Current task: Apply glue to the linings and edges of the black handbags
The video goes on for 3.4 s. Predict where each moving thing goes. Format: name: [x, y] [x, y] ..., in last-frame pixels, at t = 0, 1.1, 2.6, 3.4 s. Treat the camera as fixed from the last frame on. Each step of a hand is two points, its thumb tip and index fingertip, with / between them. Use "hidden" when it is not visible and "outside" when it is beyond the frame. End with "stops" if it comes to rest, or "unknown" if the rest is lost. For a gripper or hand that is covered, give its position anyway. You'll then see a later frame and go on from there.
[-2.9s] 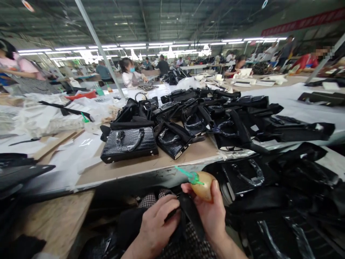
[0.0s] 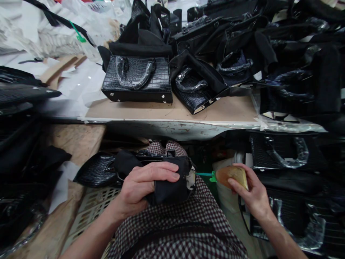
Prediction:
amber glue bottle with green nozzle: [231, 177] [230, 177] [228, 188] [228, 189]
black crocodile-pattern handbag: [156, 180] [155, 183] [148, 198] [148, 199]
left hand: [163, 188]/[173, 192] [161, 190]/[171, 195] [157, 217]/[171, 214] [154, 217]/[168, 213]
right hand: [229, 178]/[234, 167] [227, 178]/[232, 167] [226, 183]/[227, 179] [226, 186]/[230, 179]

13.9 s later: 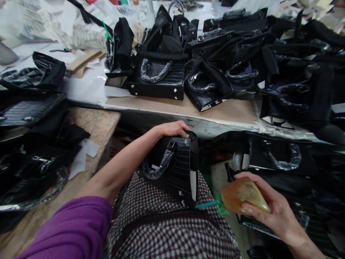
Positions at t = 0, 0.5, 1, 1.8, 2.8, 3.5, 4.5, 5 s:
amber glue bottle with green nozzle: [243, 196] [243, 179] [243, 185] [241, 187] [248, 184] [244, 179] [236, 179] [240, 182]
black crocodile-pattern handbag: [171, 167] [172, 168] [171, 168] [171, 168] [164, 171] [164, 180] [163, 183] [163, 185]
left hand: [189, 140]/[192, 141] [189, 140]/[192, 141] [188, 141]/[191, 142] [188, 141]/[191, 141] [164, 154]/[172, 158] [162, 168]/[171, 170] [169, 181]/[175, 181] [170, 182]/[176, 183]
right hand: [241, 199]/[240, 179] [239, 183]/[245, 165] [240, 188]/[243, 169] [238, 192]/[240, 173] [249, 181]/[249, 170] [242, 177]/[247, 168] [235, 176]/[237, 171] [239, 179]/[241, 172]

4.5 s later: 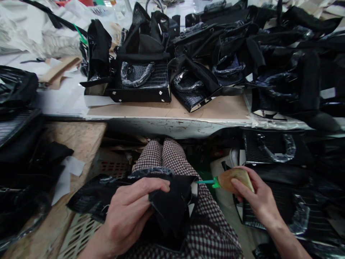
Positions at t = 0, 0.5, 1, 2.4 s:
amber glue bottle with green nozzle: [234, 181] [238, 183] [239, 188] [246, 210]
black crocodile-pattern handbag: [151, 205] [151, 207] [151, 208] [155, 218]
left hand: [158, 201]/[166, 199] [159, 202]/[167, 201] [159, 202]/[168, 202] [165, 218]/[174, 220]
right hand: [233, 179]/[235, 171] [237, 181]/[238, 172] [238, 183]/[237, 175] [244, 203]/[241, 192]

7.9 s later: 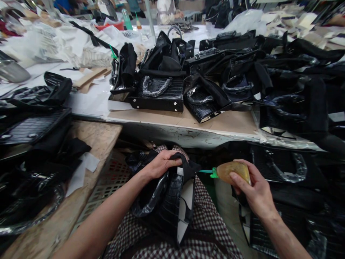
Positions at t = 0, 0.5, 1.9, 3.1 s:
amber glue bottle with green nozzle: [232, 173] [234, 186] [236, 208] [235, 191]
right hand: [231, 172]/[236, 164] [232, 184]/[232, 172] [233, 208]/[233, 192] [232, 191]/[233, 177]

